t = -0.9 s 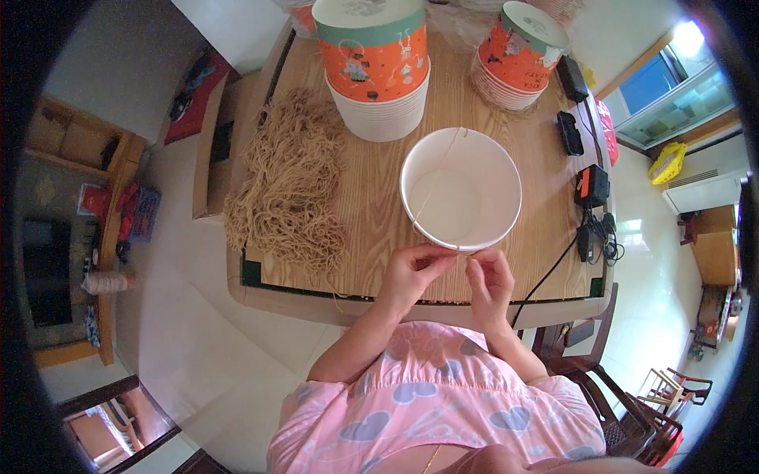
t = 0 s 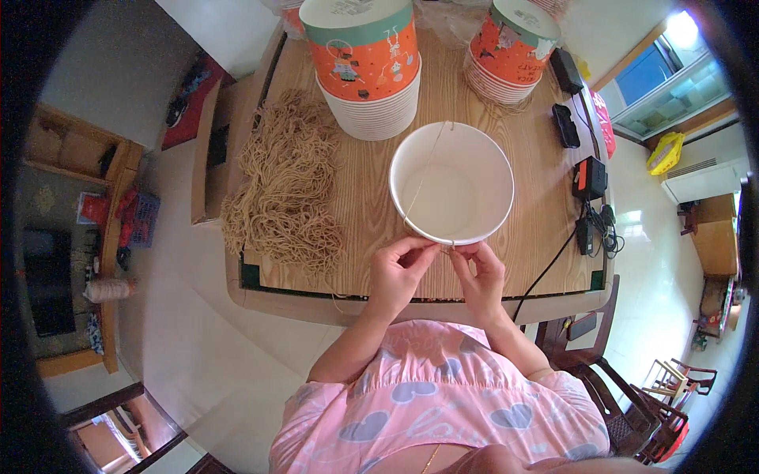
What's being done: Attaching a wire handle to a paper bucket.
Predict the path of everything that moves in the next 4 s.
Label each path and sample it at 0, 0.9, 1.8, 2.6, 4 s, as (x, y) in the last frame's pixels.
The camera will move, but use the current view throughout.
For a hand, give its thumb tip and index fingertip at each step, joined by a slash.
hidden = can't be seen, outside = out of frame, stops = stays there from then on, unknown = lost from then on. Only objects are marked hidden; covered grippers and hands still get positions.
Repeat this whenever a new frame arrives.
tan twine handle: (421, 185) (413, 183) (412, 174) (410, 172) (402, 186)
left hand: (434, 248)/(433, 246) (448, 247)/(447, 242) (449, 238)/(451, 234) (446, 244)/(443, 240) (442, 250)/(441, 248)

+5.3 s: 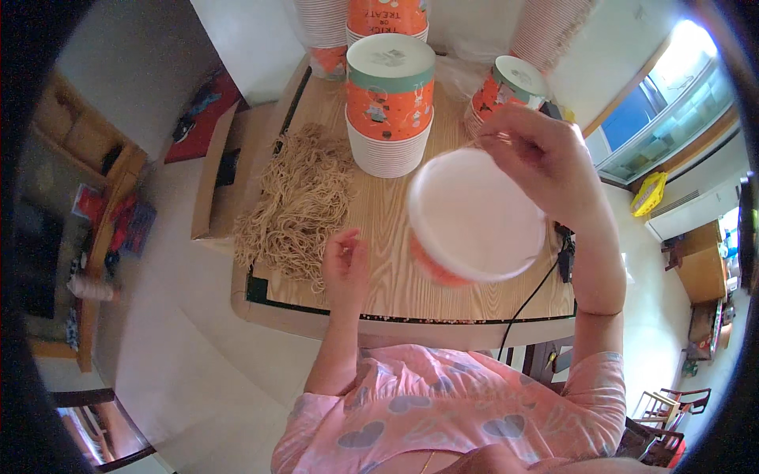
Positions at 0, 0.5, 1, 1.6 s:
orange paper bucket with white interior: (474, 217) (462, 198) (459, 243) (468, 266)
tan twine handle: (484, 140) (473, 170) (450, 222) (504, 189)
left hand: (364, 243)/(357, 232) (368, 237)/(362, 226) (425, 243)/(398, 214) (414, 260)/(417, 239)
right hand: (487, 154)/(487, 149) (493, 166)/(493, 163) (456, 224)/(457, 218) (502, 185)/(501, 187)

